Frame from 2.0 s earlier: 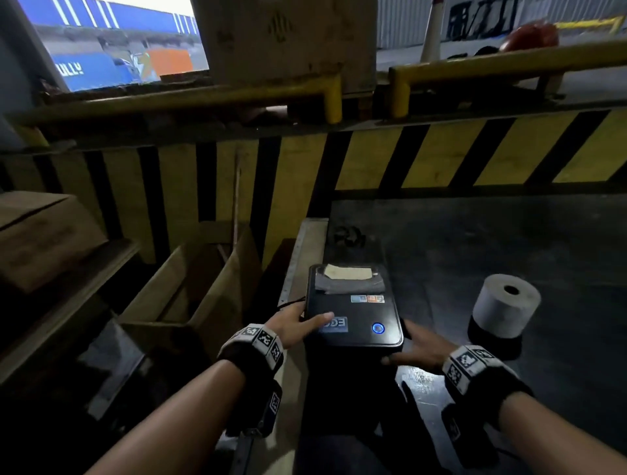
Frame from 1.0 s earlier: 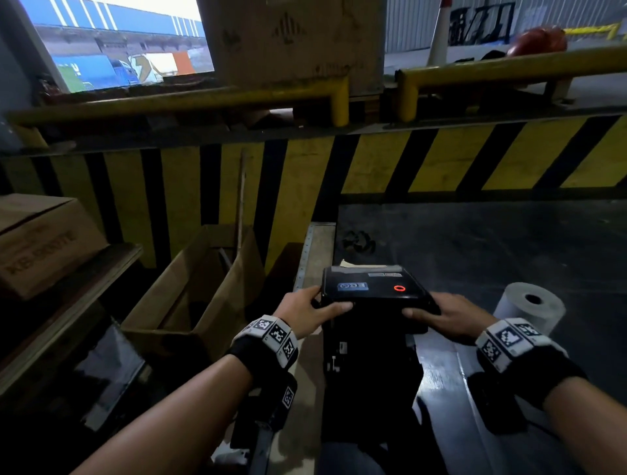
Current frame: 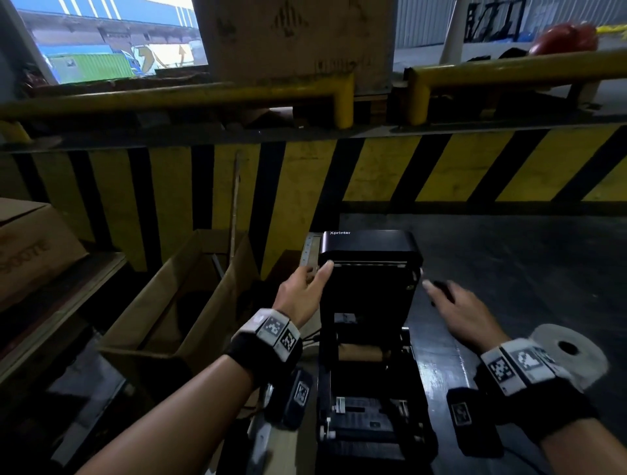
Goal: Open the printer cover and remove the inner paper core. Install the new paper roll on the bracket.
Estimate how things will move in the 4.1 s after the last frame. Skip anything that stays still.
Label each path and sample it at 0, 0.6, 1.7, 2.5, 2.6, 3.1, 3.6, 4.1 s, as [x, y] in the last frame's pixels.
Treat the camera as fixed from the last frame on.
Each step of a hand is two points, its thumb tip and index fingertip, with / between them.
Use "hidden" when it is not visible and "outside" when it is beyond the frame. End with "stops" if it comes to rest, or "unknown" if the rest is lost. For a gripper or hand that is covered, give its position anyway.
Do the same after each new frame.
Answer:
brown cardboard core: [361, 353] [361, 353] [541, 420] [620, 463] [612, 465] [592, 454] [568, 473] outside
black roll spindle bracket: [386, 354] [393, 357] [606, 440] outside outside outside outside outside
black spindle end plate: hidden [339, 353] [488, 415] outside outside outside hidden hidden
left hand: [329, 260]/[319, 269] [352, 361]/[343, 347] [478, 410]/[471, 369] outside outside outside/[561, 445] outside/[535, 473] [559, 458]/[529, 427]
right hand: [423, 281]/[423, 286] [383, 379]/[397, 340] [612, 424]/[584, 409] outside outside outside outside outside

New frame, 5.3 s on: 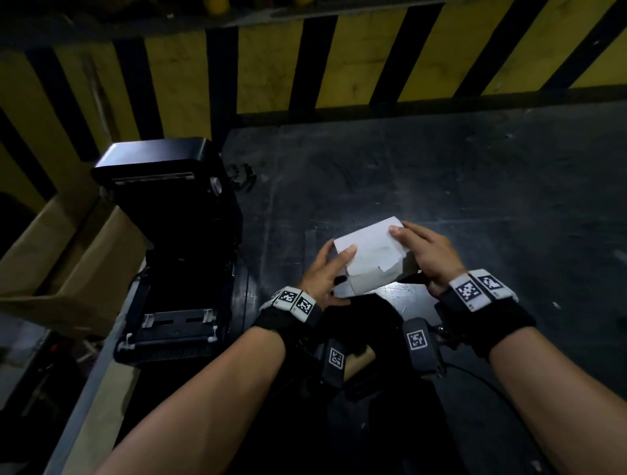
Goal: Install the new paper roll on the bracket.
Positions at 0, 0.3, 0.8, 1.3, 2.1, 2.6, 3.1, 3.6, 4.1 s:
white paper roll: [372, 257] [378, 256] [358, 276] [351, 287] [347, 295] [353, 286] [353, 303] [363, 316] [377, 348]
black roll spindle bracket: [390, 366] [390, 366] [390, 366] [390, 366] [409, 378] [474, 282] [418, 313] [426, 339] [421, 343]
small white tape scrap: hidden [395, 263] [393, 264] [425, 314] [428, 319] stops
left hand: [359, 246]/[349, 241] [366, 243]/[354, 233] [357, 258]/[341, 250] [350, 272]/[331, 255] [338, 283]/[324, 267] [332, 281]/[325, 243] [326, 300]/[329, 251] [338, 312]/[338, 266] [315, 317]/[318, 305]
right hand: [387, 228]/[390, 224] [403, 230]/[413, 219] [393, 260]/[392, 260] [428, 321]/[426, 316] [424, 366]/[432, 358] [491, 274]/[499, 263] [418, 299]/[420, 281] [420, 288]/[394, 273] [398, 319]/[393, 310]

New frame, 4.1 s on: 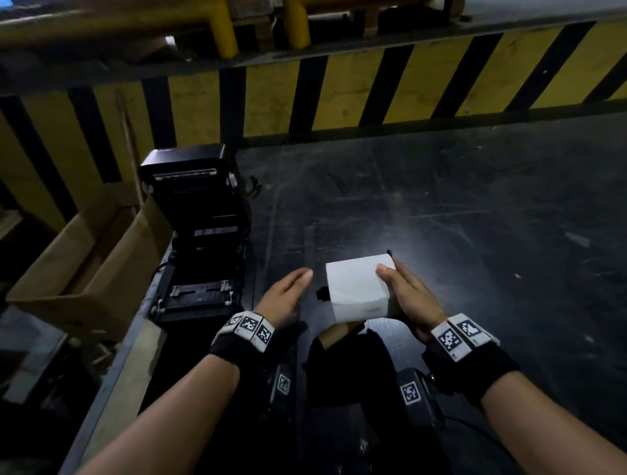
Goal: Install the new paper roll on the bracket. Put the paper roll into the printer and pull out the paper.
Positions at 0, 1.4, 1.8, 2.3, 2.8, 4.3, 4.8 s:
white paper roll: [360, 288] [275, 250] [224, 256] [158, 242] [177, 215] [198, 252] [199, 253]
black roll spindle bracket: [390, 274] [304, 247] [246, 242] [178, 236] [198, 210] [224, 248] [228, 247]
black spindle end plate: hidden [249, 241] [201, 249] [124, 238] [147, 218] [173, 250] [174, 250]
left hand: [312, 276]/[315, 271] [233, 236]/[251, 235] [189, 247]/[207, 235] [136, 238]/[153, 225] [157, 231]/[165, 202] [182, 259]/[173, 245] [185, 271]/[173, 271]
right hand: [375, 266]/[370, 256] [295, 231]/[290, 223] [224, 239]/[227, 230] [166, 209]/[187, 202] [206, 205]/[202, 204] [211, 256]/[230, 266] [217, 267]/[225, 273]

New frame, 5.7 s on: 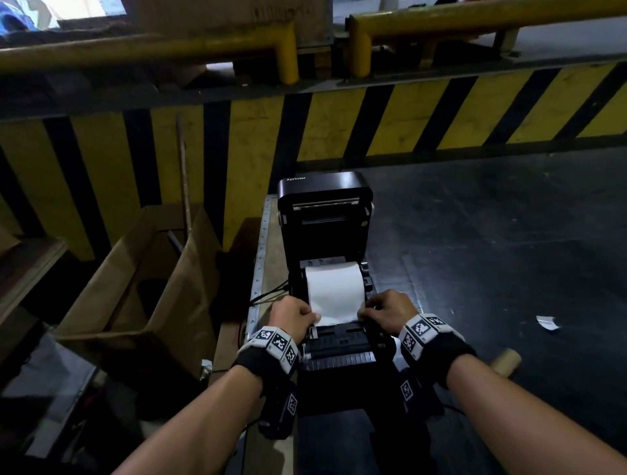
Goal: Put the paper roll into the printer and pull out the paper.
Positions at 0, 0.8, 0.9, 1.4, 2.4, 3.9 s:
white paper roll: [335, 289] [334, 290] [335, 290] [334, 291] [336, 291] [336, 305]
left hand: [320, 314]/[301, 324] [320, 318]/[310, 325] [321, 319]/[310, 323] [319, 318]/[307, 321] [330, 334]/[326, 333] [333, 408]/[331, 402]
right hand: [358, 311]/[361, 313] [359, 309]/[363, 313] [360, 311]/[364, 314] [359, 315]/[362, 314] [361, 322]/[368, 315] [379, 410]/[373, 398]

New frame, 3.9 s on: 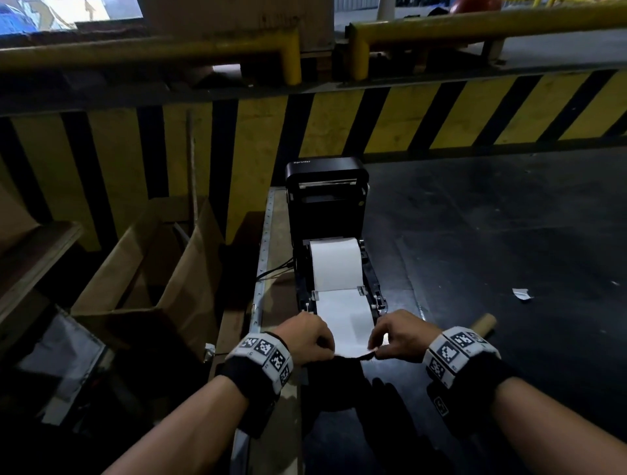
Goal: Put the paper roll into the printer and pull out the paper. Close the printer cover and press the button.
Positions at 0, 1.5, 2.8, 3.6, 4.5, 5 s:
black label printer cover: [327, 196] [339, 218] [340, 264] stops
left hand: [333, 351]/[331, 349] [309, 219]/[302, 218] [331, 303]/[306, 259] stops
right hand: [372, 353]/[367, 346] [366, 216]/[373, 201] [365, 294]/[374, 265] [365, 294]/[372, 265] [365, 294]/[375, 263] [363, 293]/[377, 258]

